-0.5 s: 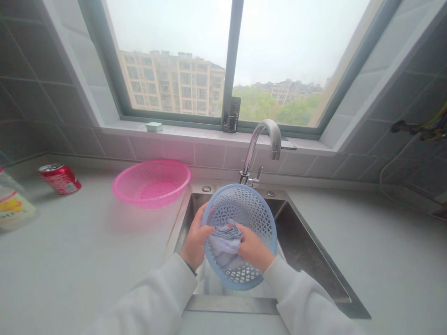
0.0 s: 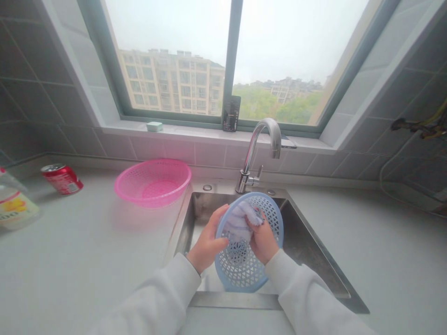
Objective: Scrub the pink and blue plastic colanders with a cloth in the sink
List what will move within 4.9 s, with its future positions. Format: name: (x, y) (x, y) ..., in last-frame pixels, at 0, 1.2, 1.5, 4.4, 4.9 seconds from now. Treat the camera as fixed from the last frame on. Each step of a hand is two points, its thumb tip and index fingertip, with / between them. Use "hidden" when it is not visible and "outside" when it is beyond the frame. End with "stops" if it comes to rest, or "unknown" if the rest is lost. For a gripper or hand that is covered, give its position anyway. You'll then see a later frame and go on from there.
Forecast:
blue plastic colander: (249, 243) (246, 241) (243, 242) (239, 230) (240, 228)
pale lavender cloth: (242, 222) (231, 244) (228, 264) (229, 227) (230, 230)
left hand: (231, 241)/(229, 208) (228, 243)/(228, 211) (226, 241)/(225, 211) (211, 226)/(212, 202) (216, 228)/(213, 204)
right hand: (241, 217)/(245, 208) (229, 241)/(224, 227) (233, 261)/(223, 254) (248, 221)/(248, 211) (234, 228)/(233, 214)

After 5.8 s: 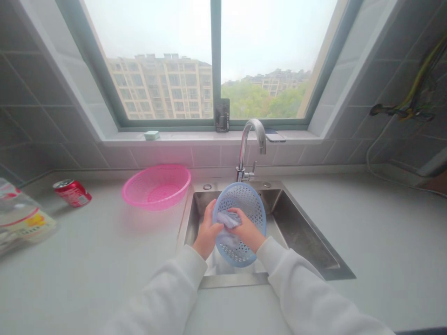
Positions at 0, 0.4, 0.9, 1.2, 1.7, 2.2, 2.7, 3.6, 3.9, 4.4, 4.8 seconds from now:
pale lavender cloth: (228, 228) (248, 205) (228, 234) (229, 230) (231, 223) (234, 225) (239, 217) (230, 236) (235, 224) (231, 242) (238, 214)
left hand: (223, 223)/(216, 201) (230, 226)/(226, 200) (226, 223)/(223, 201) (232, 229)/(229, 203) (227, 228)/(224, 201) (231, 229)/(228, 203) (229, 230)/(229, 204) (229, 227)/(226, 204) stops
right hand: (225, 227)/(227, 212) (251, 201)/(257, 196) (223, 230)/(222, 216) unknown

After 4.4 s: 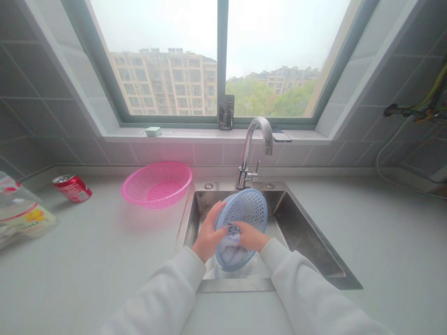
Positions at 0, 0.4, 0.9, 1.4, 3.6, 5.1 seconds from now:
pale lavender cloth: (231, 245) (239, 216) (235, 222) (239, 221) (246, 219) hidden
left hand: (229, 229)/(226, 205) (231, 229)/(227, 205) (230, 227)/(227, 204) (232, 228)/(229, 205) (235, 236)/(235, 208) (238, 236)/(226, 204)
right hand: (225, 241)/(221, 230) (241, 208)/(234, 208) (232, 218)/(230, 209) (237, 213)/(235, 205) (244, 207)/(238, 209) unknown

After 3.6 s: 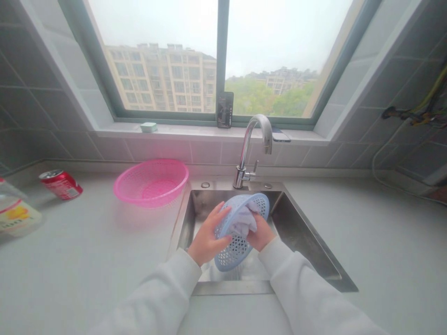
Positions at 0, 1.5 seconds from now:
left hand: (232, 237)/(231, 208) (235, 237)/(222, 203)

